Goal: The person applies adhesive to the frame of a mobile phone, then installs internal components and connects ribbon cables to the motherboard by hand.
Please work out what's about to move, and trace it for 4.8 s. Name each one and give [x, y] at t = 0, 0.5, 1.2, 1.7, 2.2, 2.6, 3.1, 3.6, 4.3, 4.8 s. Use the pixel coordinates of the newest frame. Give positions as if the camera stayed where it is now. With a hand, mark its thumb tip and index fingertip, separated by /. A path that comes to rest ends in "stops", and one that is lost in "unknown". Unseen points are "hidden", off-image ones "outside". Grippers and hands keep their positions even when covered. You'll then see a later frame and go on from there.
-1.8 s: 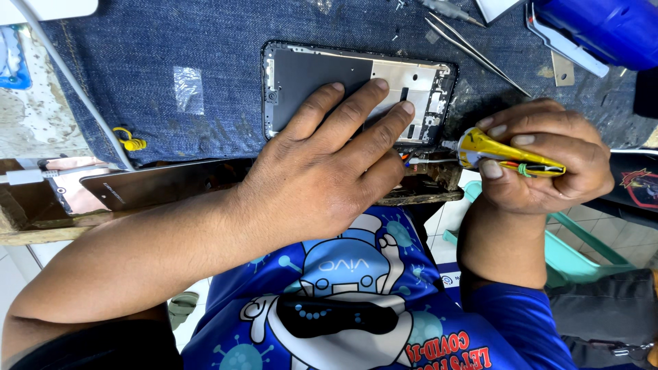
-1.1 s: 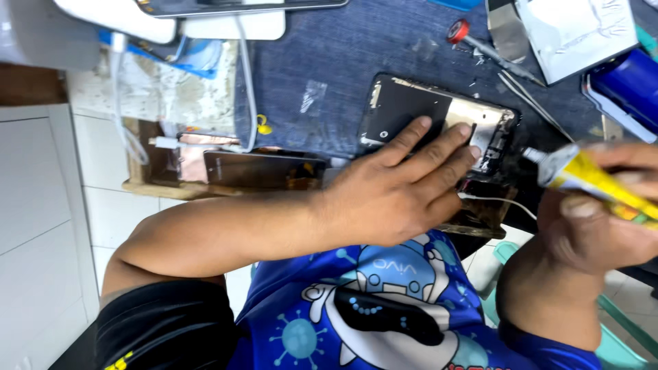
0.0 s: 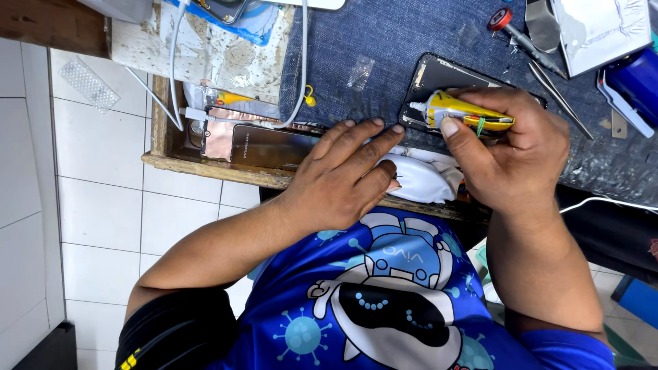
yellow glue tube: [465, 113] [463, 115] [459, 117] [458, 120] [458, 123] [459, 122] [463, 125] [468, 126] [474, 129] [480, 131]
right hand: [450, 115]/[468, 99] [444, 117]/[465, 101] [441, 120]/[460, 106] [441, 124]/[458, 113] [440, 127]/[456, 109] [441, 128]/[460, 113] [445, 131]/[458, 109] [448, 132]/[465, 110] [453, 133]/[469, 111] [461, 133]/[476, 114]

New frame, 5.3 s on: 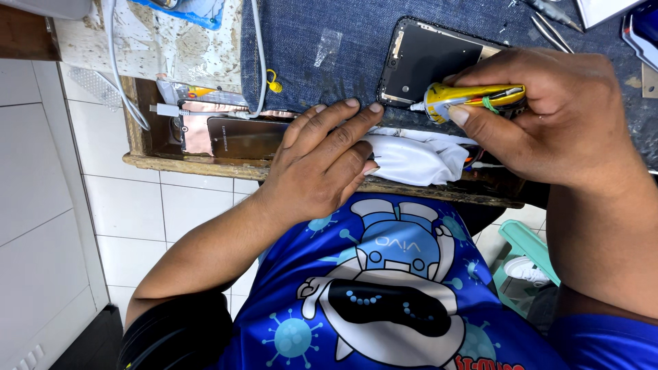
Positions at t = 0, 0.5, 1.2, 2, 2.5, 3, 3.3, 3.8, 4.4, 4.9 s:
yellow glue tube: [471, 101] [478, 104] [486, 107] [496, 110] [501, 113] [506, 117] [509, 115] [512, 117] [516, 119] [521, 120]
right hand: [453, 106]/[464, 82] [457, 110]/[472, 83] [467, 112]/[482, 86] [480, 114]/[493, 90] [485, 117]/[499, 90] [493, 119]/[506, 94] [491, 117]/[508, 94] [495, 122]/[511, 97] [499, 122]/[518, 98] [504, 126]/[526, 104]

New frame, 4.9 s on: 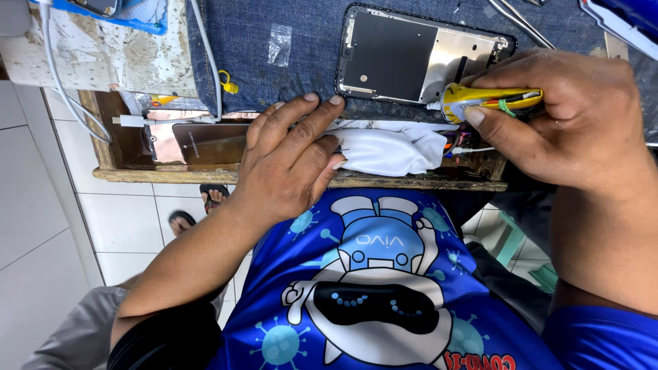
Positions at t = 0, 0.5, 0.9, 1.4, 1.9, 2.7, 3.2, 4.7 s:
yellow glue tube: [487, 102] [495, 102] [501, 104] [535, 91] [533, 93] [503, 96] [508, 95] [517, 101]
left hand: [346, 160]/[332, 148] [347, 159]/[332, 146] [344, 158]/[332, 145] [342, 155]/[330, 145] [341, 154]/[331, 144] [338, 153]/[327, 142] [338, 153]/[327, 142] [333, 151]/[322, 143]
right hand: [471, 109]/[490, 84] [478, 106]/[498, 84] [482, 109]/[501, 85] [515, 104]/[535, 79] [513, 109]/[540, 77] [490, 107]/[506, 76] [493, 106]/[510, 77] [501, 110]/[516, 85]

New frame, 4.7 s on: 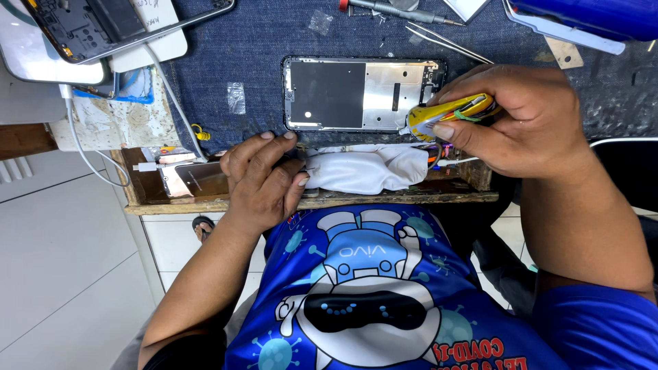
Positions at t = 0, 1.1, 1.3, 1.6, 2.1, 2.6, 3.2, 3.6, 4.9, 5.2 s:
yellow glue tube: [448, 113] [484, 100] [457, 110] [453, 110] [455, 108] [461, 108] [466, 111] [472, 108] [618, 120] outside
left hand: [309, 173]/[299, 166] [307, 172]/[297, 165] [306, 172]/[298, 165] [308, 173]/[297, 164] [307, 172]/[297, 163] [305, 171]/[295, 163] [304, 171]/[294, 163] [302, 170]/[293, 162] [401, 219]/[402, 206] [376, 82]/[377, 61]
right hand: [436, 123]/[445, 99] [470, 115]/[484, 88] [447, 121]/[459, 96] [441, 123]/[455, 97] [445, 121]/[457, 94] [454, 118]/[466, 92] [459, 117]/[467, 95] [465, 119]/[474, 96] [616, 152]/[623, 87] outside

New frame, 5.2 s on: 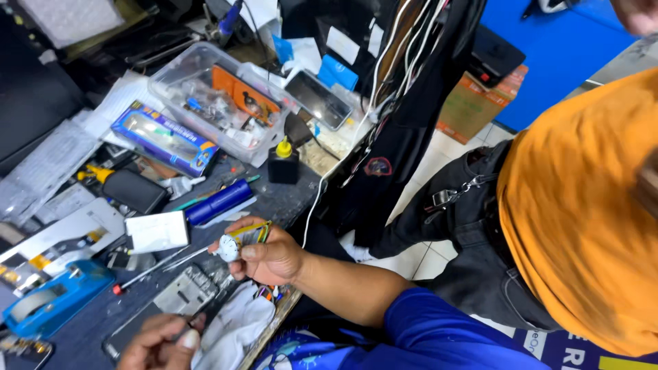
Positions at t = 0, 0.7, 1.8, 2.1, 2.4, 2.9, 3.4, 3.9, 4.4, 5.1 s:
yellow glue tube: [245, 239] [215, 269] [222, 273] [225, 275] [236, 277] [255, 288] [250, 279] [249, 303] [241, 320] [270, 109]
thin dark pick tool: [202, 310] [161, 299] [174, 300] [176, 302] [182, 303] [213, 307] hidden hidden hidden hidden
left hand: [192, 333]/[180, 326] [161, 309]/[151, 298] [173, 308]/[168, 295] [177, 310]/[172, 297] [188, 309]/[180, 300] [223, 315]/[211, 311] [213, 348]/[208, 343] [220, 357]/[214, 340] outside/[193, 350] outside
right hand: [249, 252]/[230, 229] [228, 276]/[208, 252] [232, 279]/[214, 256] [234, 282]/[217, 260] [239, 292]/[230, 264] [255, 304]/[246, 276] [254, 282]/[250, 274] [256, 302]/[245, 301] [261, 309]/[235, 314] [257, 89]/[254, 95]

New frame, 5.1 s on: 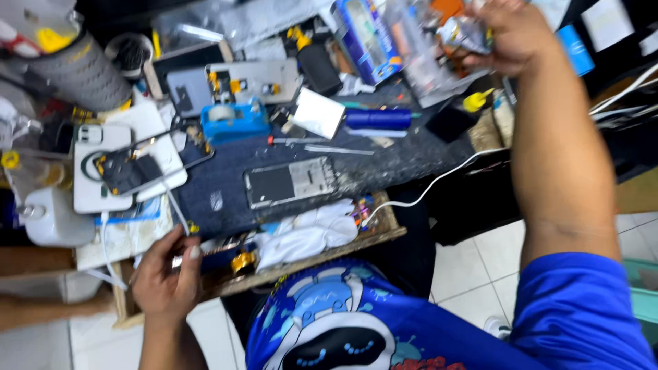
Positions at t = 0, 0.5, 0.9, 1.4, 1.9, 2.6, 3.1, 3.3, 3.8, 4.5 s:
yellow glue tube: [466, 36] [446, 55] [465, 75] hidden hidden hidden hidden hidden hidden hidden
phone screen panel with orange ribbon cables: [254, 82] [254, 82] [254, 82] [254, 82] [254, 82] [283, 56] [287, 53] [308, 77] [359, 136] [425, 212]
left hand: [195, 245]/[178, 228] [205, 234]/[194, 219] outside [341, 364]/[349, 344] [240, 50]/[251, 29] [263, 59]/[283, 21] [266, 59]/[270, 43] unknown
right hand: [469, 7]/[457, 14] [411, 74]/[410, 74] [425, 78]/[427, 70] [400, 155]/[401, 142] [409, 133]/[413, 135] [395, 140]/[400, 140] [402, 142]/[407, 143] [410, 145]/[416, 148] [369, 210]/[364, 182] [405, 240]/[403, 224]

